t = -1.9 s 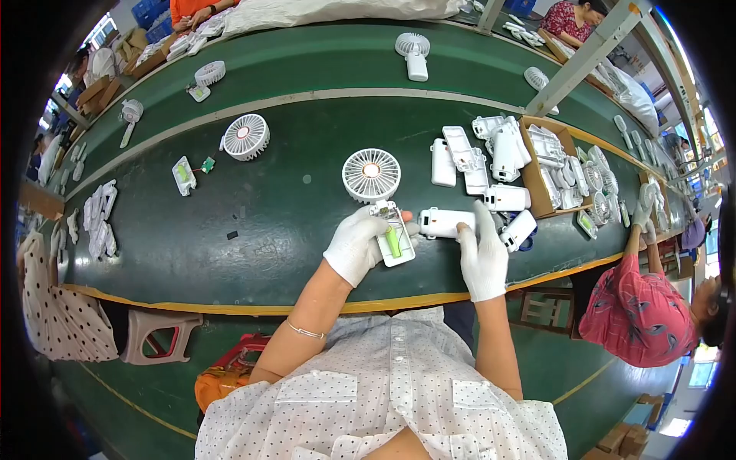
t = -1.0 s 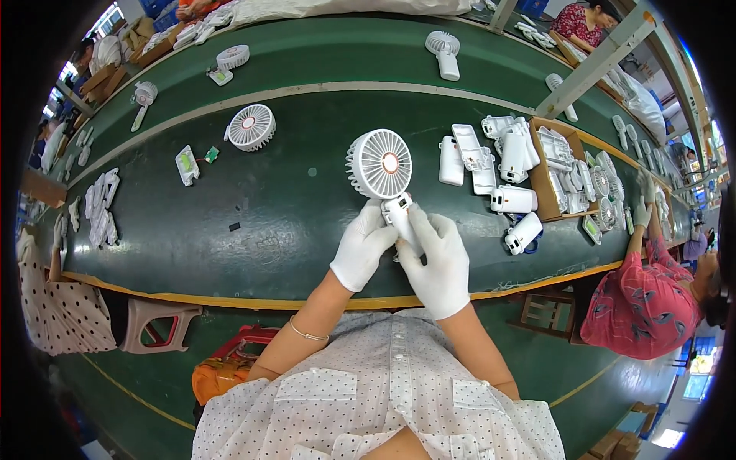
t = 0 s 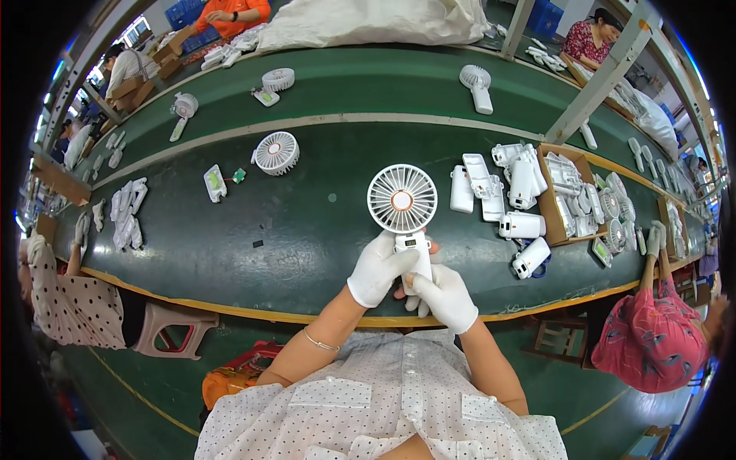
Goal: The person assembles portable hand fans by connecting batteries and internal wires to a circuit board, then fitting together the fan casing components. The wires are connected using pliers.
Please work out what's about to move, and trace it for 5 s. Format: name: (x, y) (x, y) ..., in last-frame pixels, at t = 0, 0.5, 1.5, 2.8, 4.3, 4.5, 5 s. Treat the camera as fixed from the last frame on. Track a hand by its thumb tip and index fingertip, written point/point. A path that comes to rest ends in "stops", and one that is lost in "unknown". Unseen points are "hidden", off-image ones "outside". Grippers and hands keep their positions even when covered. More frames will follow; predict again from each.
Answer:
white hand fan: (404, 212) (410, 206) (473, 97) stops
white handle cover: (414, 258) (419, 253) (486, 116) stops
white round fan head: (276, 153) (276, 153) (276, 153) (430, 235) (417, 274) (408, 284) (432, 249)
white handle shell with green battery: (215, 183) (215, 183) (215, 183) (442, 289) (393, 321) (397, 325) (410, 337)
left hand: (412, 255)/(421, 230) (407, 246)/(413, 230) (377, 101)/(349, 74) (391, 276)/(389, 233) (365, 244)/(390, 241) (399, 280)/(407, 274) (416, 285)/(420, 285)
right hand: (410, 277)/(404, 286) (406, 271)/(404, 284) (427, 274)/(409, 264) (461, 249)/(440, 235) (438, 302)/(442, 255) (425, 306)/(434, 256) (441, 252)/(444, 224)

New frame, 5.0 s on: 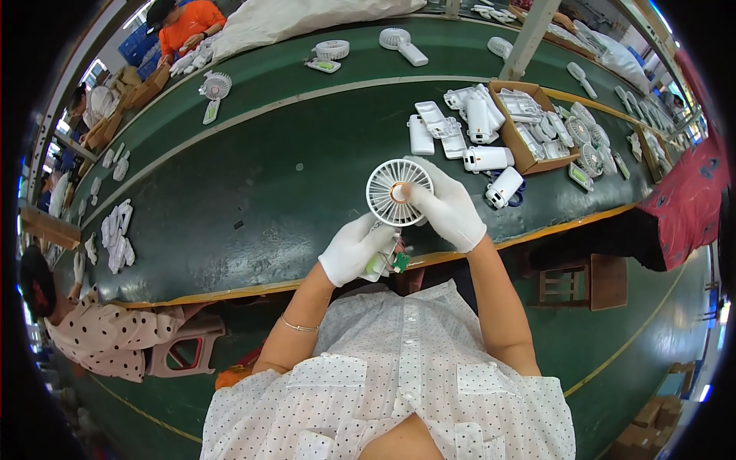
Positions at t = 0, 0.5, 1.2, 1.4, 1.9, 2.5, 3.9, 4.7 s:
white round fan head: (399, 192) (385, 176) (395, 176) (405, 180) (378, 182) (389, 173) (395, 171) (400, 175)
white handle shell with green battery: (379, 258) (376, 234) (368, 236) (400, 232) (408, 239) (392, 207) (356, 202) (351, 204)
left hand: (390, 227)/(396, 230) (380, 208)/(384, 207) (386, 213)/(386, 208) (395, 221)/(400, 211) (380, 217)/(388, 218) (381, 192)/(396, 206) (384, 189)/(398, 202) (387, 193)/(400, 209)
right hand: (406, 189)/(405, 167) (393, 222)/(395, 218) (408, 221)/(397, 198) (405, 219)/(394, 200) (397, 220)/(389, 212) (406, 205)/(398, 190) (413, 203)/(404, 183) (415, 208)/(406, 186)

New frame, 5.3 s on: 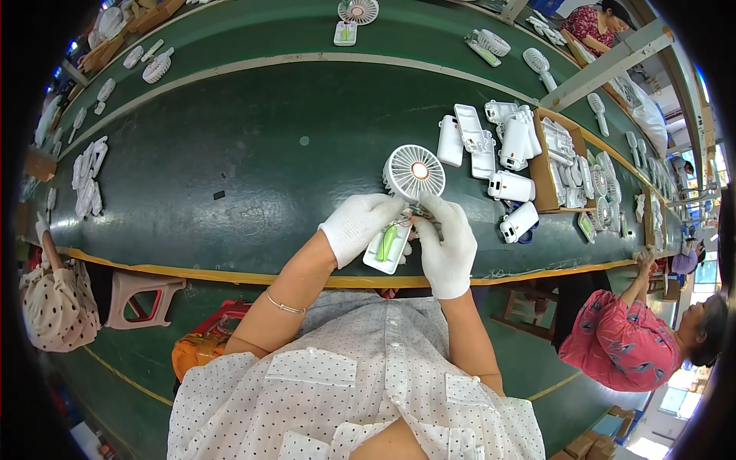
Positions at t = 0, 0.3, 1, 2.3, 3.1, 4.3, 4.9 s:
white round fan head: (414, 174) (415, 174) (417, 176) (415, 168) (427, 184) stops
left hand: (403, 199)/(410, 218) (405, 201)/(410, 220) (406, 206)/(412, 220) (402, 206)/(407, 216) (415, 221)/(414, 229) stops
right hand: (421, 220)/(428, 193) (429, 219)/(431, 192) (427, 220)/(427, 200) (419, 224)/(421, 192) (433, 240)/(422, 224) (425, 238)/(424, 220) (424, 237)/(425, 223)

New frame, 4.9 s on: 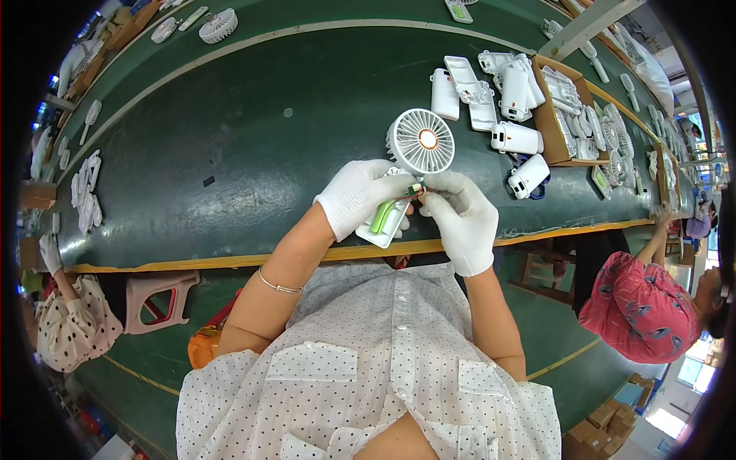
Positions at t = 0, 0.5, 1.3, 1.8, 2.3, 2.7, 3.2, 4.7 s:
white round fan head: (420, 141) (416, 137) (415, 137) (416, 137) (413, 139) (409, 135) (407, 133) (386, 127)
left hand: (411, 180)/(411, 189) (398, 162)/(411, 182) (400, 163)/(410, 185) (395, 188)/(401, 188) (401, 170)/(407, 188) (398, 172)/(403, 181) (395, 177)/(402, 176) (388, 174)/(386, 160)
right hand: (426, 198)/(425, 183) (422, 190)/(417, 172) (423, 188)/(414, 171) (418, 192)/(405, 176) (415, 198)/(404, 176) (435, 183)/(427, 180) (417, 192)/(408, 194) (402, 185)/(410, 175)

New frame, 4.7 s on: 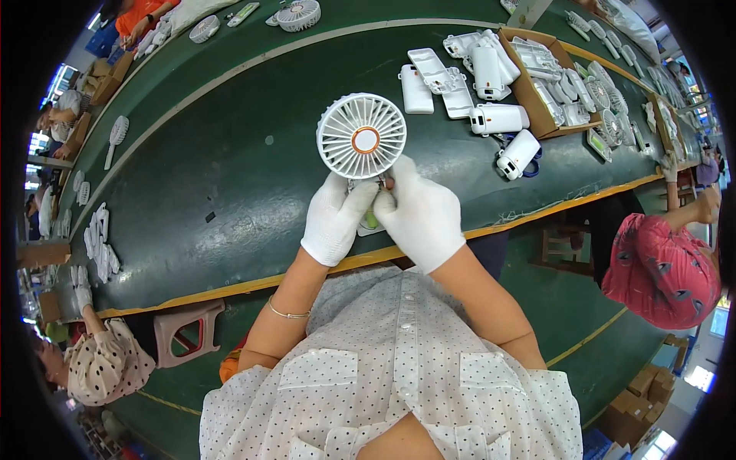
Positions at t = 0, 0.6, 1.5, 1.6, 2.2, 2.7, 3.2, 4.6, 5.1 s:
white round fan head: (361, 137) (343, 149) (343, 149) (343, 150) (321, 157) (332, 173) (314, 198) (343, 158) (340, 158)
white handle shell with green battery: (370, 215) (368, 222) (380, 221) (380, 221) (383, 227) (386, 233) (382, 238) (388, 219) (387, 223)
white handle cover: (517, 154) (515, 161) (389, 200) (390, 200) (381, 203) (393, 227) (386, 231) (411, 142) (456, 169)
blue-handled scissors: (530, 164) (530, 164) (530, 164) (530, 164) (530, 164) (530, 164) (530, 164) (530, 164) (511, 169)
left hand: (370, 182)/(369, 169) (348, 181)/(367, 185) (380, 202)/(385, 184) (381, 205)/(387, 184) (366, 205)/(371, 173) (370, 222)/(382, 187) (365, 237)/(377, 212) (347, 172)/(377, 172) (371, 200)/(379, 187)
right hand: (388, 190)/(394, 178) (541, 166)/(521, 137) (400, 222)/(395, 181) (399, 222)/(395, 182) (395, 232)/(378, 201) (387, 260)/(387, 240) (377, 254)/(383, 219) (406, 149)/(409, 144) (510, 184)/(521, 160)

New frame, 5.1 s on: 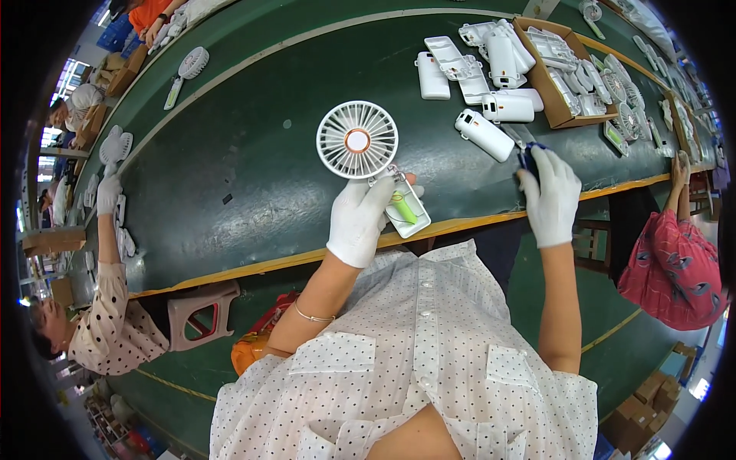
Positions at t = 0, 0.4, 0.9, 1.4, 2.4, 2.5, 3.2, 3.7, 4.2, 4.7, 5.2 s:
white round fan head: (358, 140) (344, 151) (337, 162) (337, 163) (341, 150) (340, 150) (337, 155) (334, 150) (336, 160) (338, 160) (327, 138)
white handle shell with green battery: (404, 206) (404, 199) (404, 196) (405, 198) (402, 196) (401, 196) (399, 198) (399, 187) (399, 192) (402, 192) (391, 194)
blue-handled scissors: (528, 155) (529, 206) (448, 211) (458, 199) (423, 218) (422, 219) (432, 217) (408, 217) (427, 219) (424, 218) (454, 232)
left hand: (388, 182)/(397, 171) (384, 181)/(389, 165) (381, 187)/(378, 161) (380, 196)/(379, 164) (382, 184)/(384, 160) (382, 183)/(383, 159) (377, 186)/(374, 163) (378, 179)/(380, 158) (379, 185)/(385, 162) (384, 187)/(384, 162) (365, 168)/(374, 156)
right hand: (527, 172)/(538, 149) (531, 220)/(536, 188) (462, 224)/(449, 205) (463, 219)/(452, 197) (432, 239)/(427, 202) (432, 239)/(427, 202) (439, 236)/(432, 196) (417, 240)/(405, 199) (431, 236)/(428, 191) (433, 239)/(425, 194) (464, 236)/(438, 198)

